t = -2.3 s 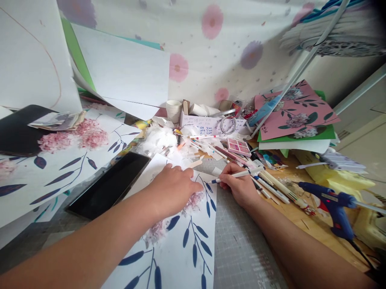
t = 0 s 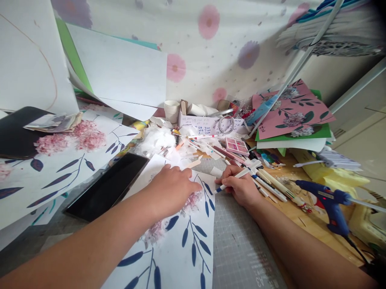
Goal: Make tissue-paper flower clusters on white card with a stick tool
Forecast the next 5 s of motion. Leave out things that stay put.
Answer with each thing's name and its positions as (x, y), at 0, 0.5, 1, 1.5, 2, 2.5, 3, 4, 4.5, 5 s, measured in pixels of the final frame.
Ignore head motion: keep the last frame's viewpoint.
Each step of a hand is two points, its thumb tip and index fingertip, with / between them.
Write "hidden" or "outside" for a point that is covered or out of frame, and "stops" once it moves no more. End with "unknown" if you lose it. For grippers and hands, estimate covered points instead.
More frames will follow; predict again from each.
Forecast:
right hand: (222, 181)/(227, 183) (221, 177)/(226, 179) (222, 181)/(227, 184) (221, 177)/(226, 179) (217, 176)/(223, 179) (219, 175)/(224, 178) (217, 175)/(222, 179) (221, 180)/(227, 182) (222, 180)/(227, 182) (222, 170)/(226, 174)

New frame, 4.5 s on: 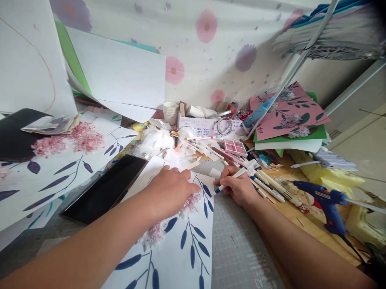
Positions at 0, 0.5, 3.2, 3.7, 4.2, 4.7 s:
white card with pink tissue flowers and blue leaves: (167, 239) (167, 239) (179, 248) (181, 242) stops
white marker pen with blue tip: (235, 177) (233, 173) (248, 159) (233, 163) stops
left hand: (184, 192)/(199, 194) (180, 192)/(199, 194) (192, 191)/(201, 194) stops
right hand: (220, 181)/(225, 183) (221, 171)/(225, 175) (232, 157)/(221, 155) (211, 170)/(220, 173) stops

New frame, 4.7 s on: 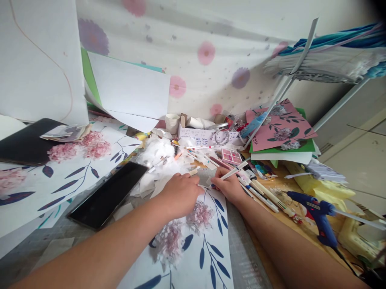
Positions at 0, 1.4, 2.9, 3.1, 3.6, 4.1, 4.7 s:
white card with pink tissue flowers and blue leaves: (178, 249) hidden (156, 251) (142, 262) (146, 266) (148, 263) (145, 263)
white marker pen with blue tip: (229, 174) (236, 171) (280, 273) (283, 212) (233, 194) (235, 196) (248, 189)
right hand: (211, 179)/(218, 183) (218, 169)/(220, 173) (252, 247)/(251, 242) (253, 208)/(239, 203) (215, 198)/(221, 200) (215, 200)/(221, 203) (227, 189)/(227, 191)

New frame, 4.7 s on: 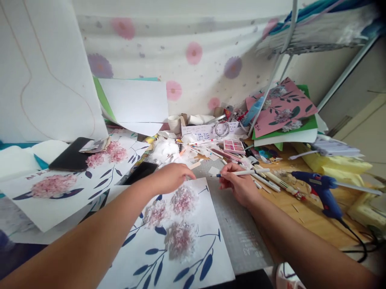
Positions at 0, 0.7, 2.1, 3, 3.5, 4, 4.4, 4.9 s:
white card with pink tissue flowers and blue leaves: (162, 233) (153, 239) (193, 159) (215, 190) (215, 192) (207, 193) stops
white marker pen with blue tip: (241, 173) outside (253, 150) (248, 182) (248, 183) (228, 233) (231, 232) (215, 226)
left hand: (182, 179)/(193, 183) (97, 227)/(114, 222) (161, 155)/(166, 154) (178, 251)/(193, 233) (187, 257)/(194, 239) (197, 266)/(198, 241) (192, 263)/(196, 250) (187, 259)/(197, 250)
right hand: (222, 175)/(224, 177) (229, 265)/(234, 267) (234, 142)/(234, 149) (234, 176)/(234, 178) (238, 174)/(240, 169) (206, 223)/(206, 223) (205, 225)/(209, 232) (201, 223)/(203, 226)

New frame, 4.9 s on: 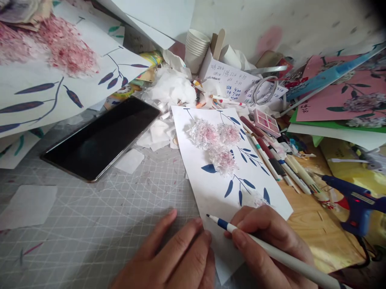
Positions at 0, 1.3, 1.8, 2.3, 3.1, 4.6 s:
white marker pen with blue tip: (277, 254) (284, 259) (281, 253) (282, 250) (281, 252) (288, 260)
right hand: (237, 232)/(243, 240) (238, 236)/(244, 251) (239, 228)/(243, 239) (241, 226)/(245, 241) (241, 230)/(246, 244) (245, 236)/(251, 250)

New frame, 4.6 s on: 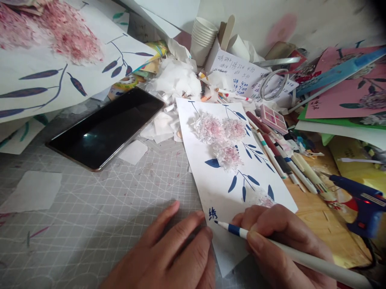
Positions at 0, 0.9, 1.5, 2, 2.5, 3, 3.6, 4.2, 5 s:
white marker pen with blue tip: (296, 256) (295, 257) (296, 255) (298, 251) (297, 253) (301, 253) (314, 268) outside outside
left hand: (210, 281)/(216, 254) (209, 286)/(218, 255) (208, 285)/(214, 254) (209, 281)/(216, 257) (207, 284)/(215, 255) (210, 284)/(216, 260) (211, 275)/(218, 258) (222, 288)/(222, 286) outside/(223, 288)
right hand: (249, 230)/(256, 244) (250, 226)/(250, 249) (253, 226)/(253, 248) (252, 220)/(255, 242) (253, 223)/(257, 250) (255, 222)/(258, 247) (269, 232)/(277, 259) (259, 250)/(268, 275) (260, 263)/outside

